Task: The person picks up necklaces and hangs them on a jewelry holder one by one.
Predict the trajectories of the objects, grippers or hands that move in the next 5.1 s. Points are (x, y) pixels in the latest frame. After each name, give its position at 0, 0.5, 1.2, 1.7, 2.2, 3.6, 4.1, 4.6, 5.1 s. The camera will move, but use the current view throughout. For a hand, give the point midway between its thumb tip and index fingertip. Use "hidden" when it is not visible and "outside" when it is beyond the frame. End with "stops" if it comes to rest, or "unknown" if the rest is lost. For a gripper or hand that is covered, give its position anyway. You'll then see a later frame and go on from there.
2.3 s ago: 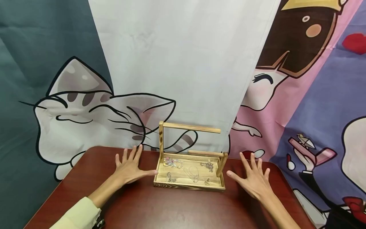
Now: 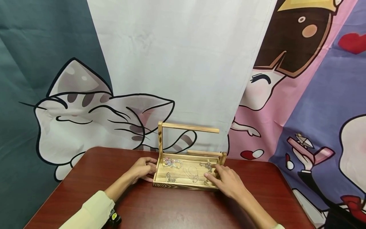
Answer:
right hand: (208, 172) (200, 171) (190, 166) (184, 164) (180, 166) (180, 167) (178, 164) (173, 164) (171, 157)

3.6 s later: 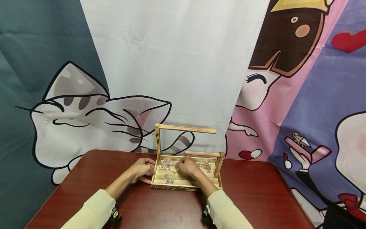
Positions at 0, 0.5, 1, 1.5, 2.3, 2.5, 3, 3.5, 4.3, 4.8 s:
pastel beaded necklace: (168, 165) (170, 165) (169, 167) (168, 161) (170, 154) (171, 152) (175, 146) (185, 136) (206, 127) (209, 126)
right hand: (178, 169) (176, 165) (171, 165) (169, 158) (170, 149) (170, 146) (175, 138) (187, 129) (210, 118) (212, 117)

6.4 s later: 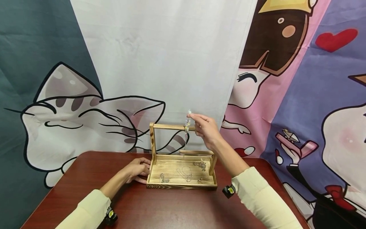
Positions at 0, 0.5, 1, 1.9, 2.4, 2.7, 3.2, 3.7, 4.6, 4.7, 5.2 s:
pastel beaded necklace: (188, 125) (199, 130) (207, 135) (204, 131) (192, 133) (181, 134) (170, 134) (159, 134) stops
right hand: (188, 116) (200, 120) (210, 126) (206, 123) (191, 124) (181, 125) (168, 125) (157, 127) (163, 139) (164, 141) (166, 149)

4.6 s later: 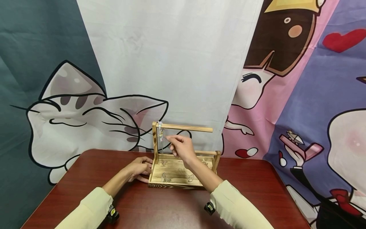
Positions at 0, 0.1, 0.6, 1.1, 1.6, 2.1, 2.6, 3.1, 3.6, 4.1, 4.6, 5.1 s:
right hand: (165, 138) (167, 140) (169, 149) (173, 157) (184, 165) (187, 174) (189, 178) (191, 176) (190, 177) (189, 170) (184, 171) (186, 164)

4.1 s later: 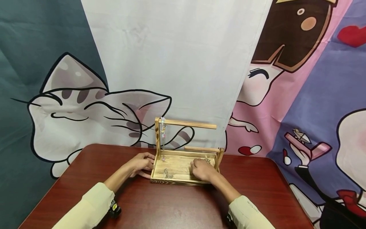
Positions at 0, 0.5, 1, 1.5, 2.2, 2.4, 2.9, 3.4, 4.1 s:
thin silver chain necklace: (188, 170) (189, 171) (191, 169) (193, 164) (198, 158) (200, 154) (205, 147) (214, 133) (219, 125)
right hand: (191, 167) (187, 168) (189, 161) (193, 152) (200, 138) (204, 134) (210, 125) (220, 112) (226, 102)

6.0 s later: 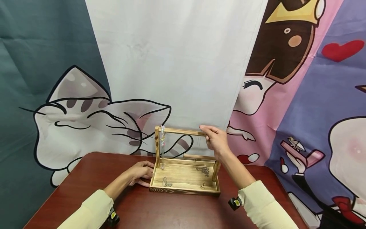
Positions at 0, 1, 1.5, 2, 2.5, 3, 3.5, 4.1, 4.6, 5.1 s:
thin silver chain necklace: (198, 148) (177, 152) (174, 149) stops
right hand: (200, 127) (178, 134) (171, 136) (176, 139) (175, 149) (171, 163) (163, 179) (160, 187) (163, 187) (168, 182)

